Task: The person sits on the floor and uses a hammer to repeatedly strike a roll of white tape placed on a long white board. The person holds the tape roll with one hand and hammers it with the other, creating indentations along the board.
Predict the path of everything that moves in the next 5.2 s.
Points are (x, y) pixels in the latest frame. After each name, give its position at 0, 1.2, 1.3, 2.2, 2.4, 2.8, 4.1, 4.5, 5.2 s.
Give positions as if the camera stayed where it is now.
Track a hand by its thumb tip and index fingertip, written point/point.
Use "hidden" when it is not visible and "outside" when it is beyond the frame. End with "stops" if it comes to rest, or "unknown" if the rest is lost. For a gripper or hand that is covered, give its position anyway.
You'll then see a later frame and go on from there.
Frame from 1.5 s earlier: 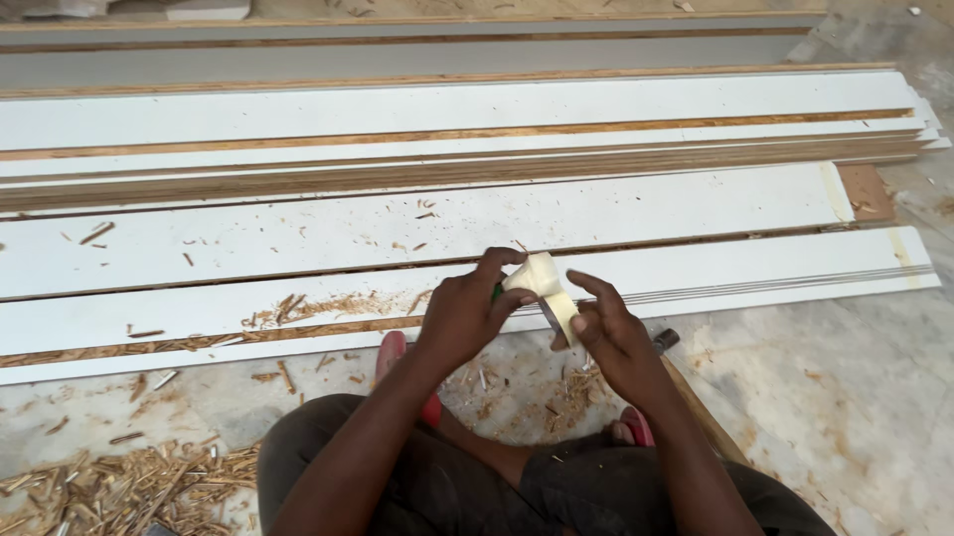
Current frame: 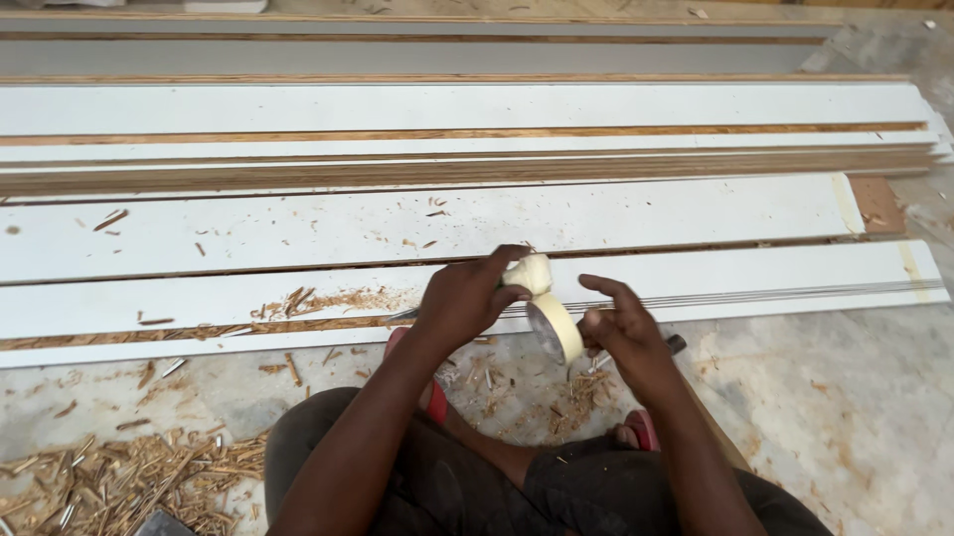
roll of cream masking tape: (555, 329) (573, 292) (588, 293) (600, 279) (556, 330) (595, 280) (612, 305) (559, 326) (612, 281)
green-handled chisel with taped end: (487, 290) (502, 308) (521, 332) (536, 348) (511, 295) (506, 314) (524, 319) (518, 300) (535, 323)
left hand: (530, 293)/(525, 247) (553, 323)/(539, 289) (563, 354)/(549, 317) (567, 378)/(565, 343) (549, 308)/(537, 262) (557, 332)/(556, 296) (571, 343)/(566, 305) (553, 318)/(546, 273) (572, 347)/(568, 307)
right hand: (589, 316)/(583, 287) (589, 323)/(584, 292) (610, 286)/(604, 256) (613, 266)/(606, 242) (554, 312)/(544, 291) (626, 282)/(622, 247) (639, 288)/(622, 268) (584, 293)/(565, 283) (649, 262)/(644, 248)

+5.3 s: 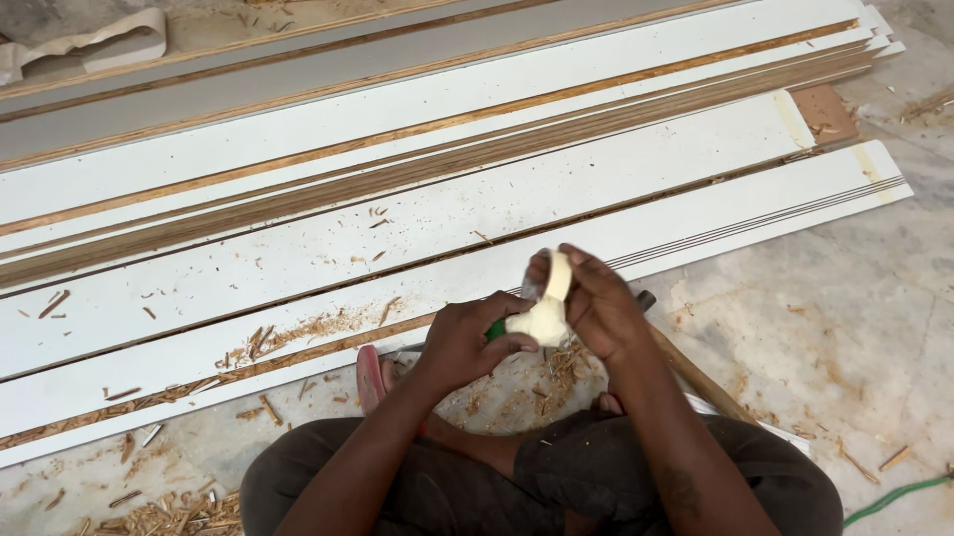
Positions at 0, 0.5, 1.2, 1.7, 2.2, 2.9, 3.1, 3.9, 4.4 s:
roll of cream masking tape: (550, 277) (493, 292) (534, 273) (541, 293) (541, 305) (520, 273) (520, 270) (521, 317) (561, 292)
green-handled chisel with taped end: (493, 329) (439, 285) (492, 330) (472, 321) (450, 299) (469, 325) (460, 319) (436, 294) (497, 351)
left hand: (535, 348)/(525, 307) (467, 271)/(451, 233) (519, 332)/(511, 302) (505, 321)/(508, 274) (487, 305)/(481, 274) (511, 338)/(495, 289) (495, 321)/(488, 256) (470, 289)/(463, 253) (532, 378)/(535, 336)
right hand: (570, 254)/(556, 249) (512, 308)/(515, 271) (563, 262)/(554, 242) (547, 277)/(544, 265) (558, 296)/(552, 284) (550, 281)/(536, 255) (533, 308)/(544, 244) (530, 366)/(529, 343) (576, 285)/(551, 274)

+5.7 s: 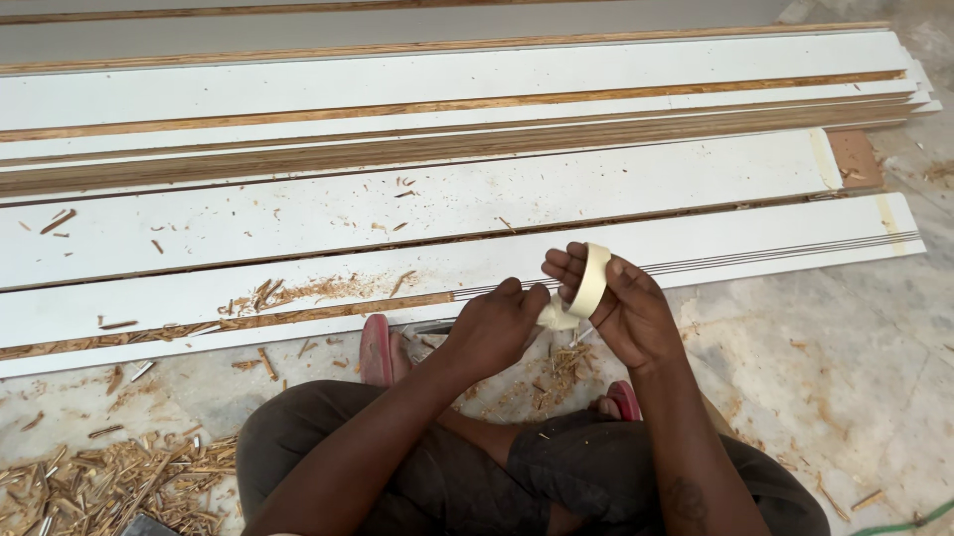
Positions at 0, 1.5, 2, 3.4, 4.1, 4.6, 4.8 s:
roll of cream masking tape: (587, 280) (522, 298) (610, 263) (536, 282) (613, 258) (600, 283) (572, 283)
green-handled chisel with taped end: (502, 322) (488, 271) (528, 310) (481, 258) (504, 290) (523, 326) (519, 320)
left hand: (538, 329)/(532, 305) (501, 279)/(502, 241) (540, 318)/(552, 279) (500, 258)/(495, 212) (522, 298)/(540, 262) (554, 347)/(561, 310) (557, 332)/(551, 280)
right hand: (615, 260)/(575, 249) (519, 313)/(507, 312) (637, 252)/(614, 237) (547, 293)/(555, 269) (650, 275)/(653, 257) (625, 263)/(615, 248) (597, 271)/(572, 259)

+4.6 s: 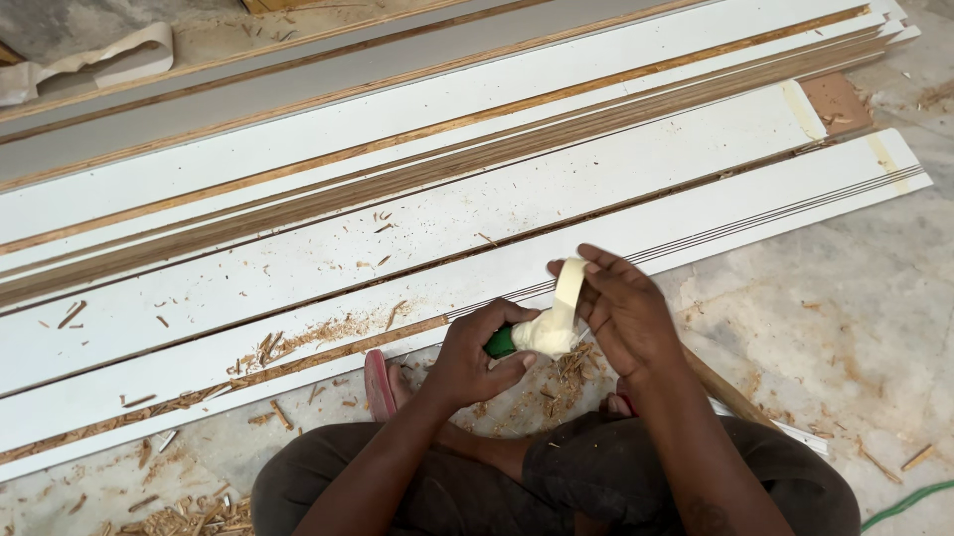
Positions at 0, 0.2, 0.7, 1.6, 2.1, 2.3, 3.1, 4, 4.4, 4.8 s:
roll of cream masking tape: (569, 287) (544, 292) (503, 310) (542, 305) (541, 307) (528, 328) (501, 274) (497, 281) (496, 282) (489, 288)
green-handled chisel with taped end: (499, 342) (490, 338) (452, 314) (463, 332) (483, 348) (472, 325) (478, 327) (467, 318) stops
left hand: (533, 359)/(534, 321) (527, 344)/(517, 293) (459, 274)/(468, 246) (510, 333)/(510, 305) (523, 369)/(517, 335) (507, 323)/(514, 284) (505, 322)/(508, 291) (476, 315)/(489, 306) (470, 309)/(482, 306) (472, 308)/(480, 312)
right hand: (589, 263)/(578, 250) (565, 275)/(541, 267) (506, 322)/(503, 303) (567, 293)/(573, 275) (550, 283)/(540, 275) (540, 297)/(533, 283) (521, 306)/(527, 300) (499, 324)/(505, 302) (483, 332)/(487, 311) (476, 339)/(480, 314)

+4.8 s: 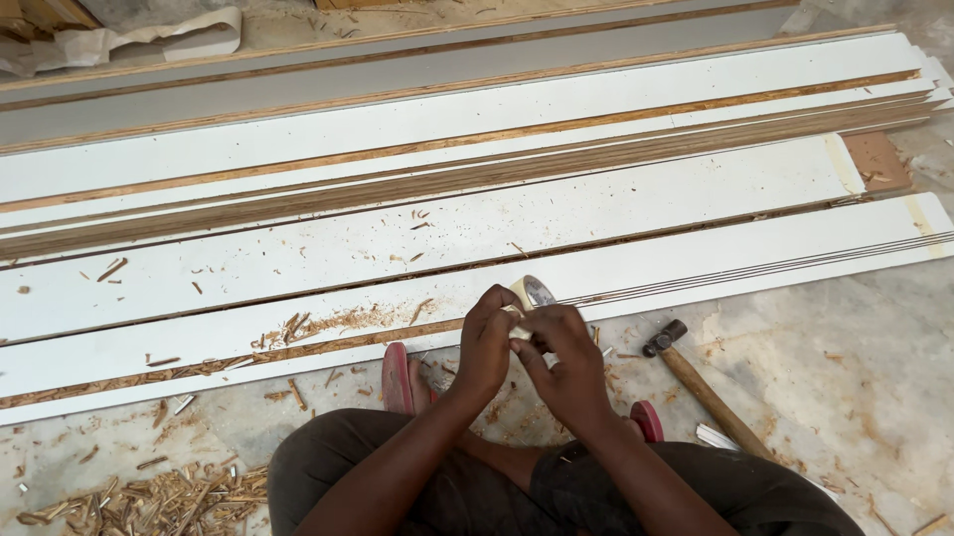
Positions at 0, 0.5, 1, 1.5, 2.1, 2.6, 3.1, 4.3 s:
roll of cream masking tape: (532, 296) (547, 290) (532, 291) (550, 301) (557, 332) (602, 318) (595, 306) (630, 283)
green-handled chisel with taped end: (502, 328) (517, 332) (503, 321) (491, 309) (488, 301) (501, 328) (530, 363) (533, 378)
left hand: (511, 314)/(518, 318) (546, 340)/(535, 302) (531, 318)/(537, 311) (506, 301)/(513, 291) (509, 309)/(508, 274) (546, 342)/(553, 293) (566, 398)/(571, 345) (596, 404)/(569, 380)
right hand: (514, 344)/(522, 320) (577, 296)/(581, 276) (550, 325)/(550, 309) (555, 329)/(560, 324) (572, 342)/(579, 326) (639, 309)/(642, 302) (624, 291)/(619, 273) (637, 309)/(638, 269)

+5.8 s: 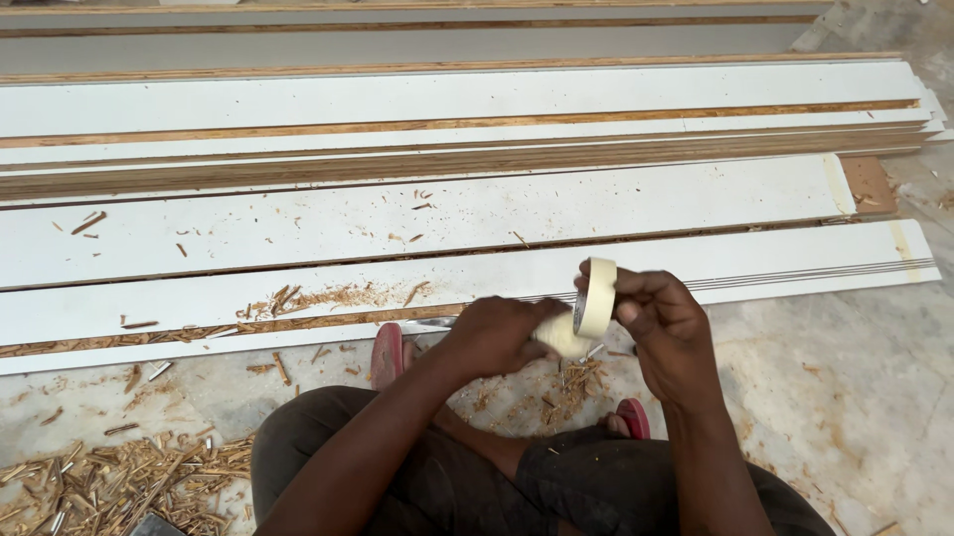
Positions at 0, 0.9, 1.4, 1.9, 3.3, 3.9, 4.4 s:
roll of cream masking tape: (595, 298) (581, 314) (579, 306) (573, 313) (606, 275) (584, 309) (576, 305)
green-handled chisel with taped end: (510, 328) (488, 295) (514, 349) (503, 306) (514, 338) (497, 289) (497, 327)
left hand: (557, 360)/(564, 308) (529, 312)/(525, 267) (557, 388)/(546, 340) (547, 317)/(542, 257) (575, 366)/(567, 331) (530, 280)/(522, 272) (562, 355)/(548, 320)
right hand: (626, 312)/(621, 293) (600, 317)/(602, 295) (592, 299)/(588, 280) (583, 302)/(573, 291) (614, 291)/(611, 258) (593, 322)/(594, 300) (599, 305)/(600, 288)

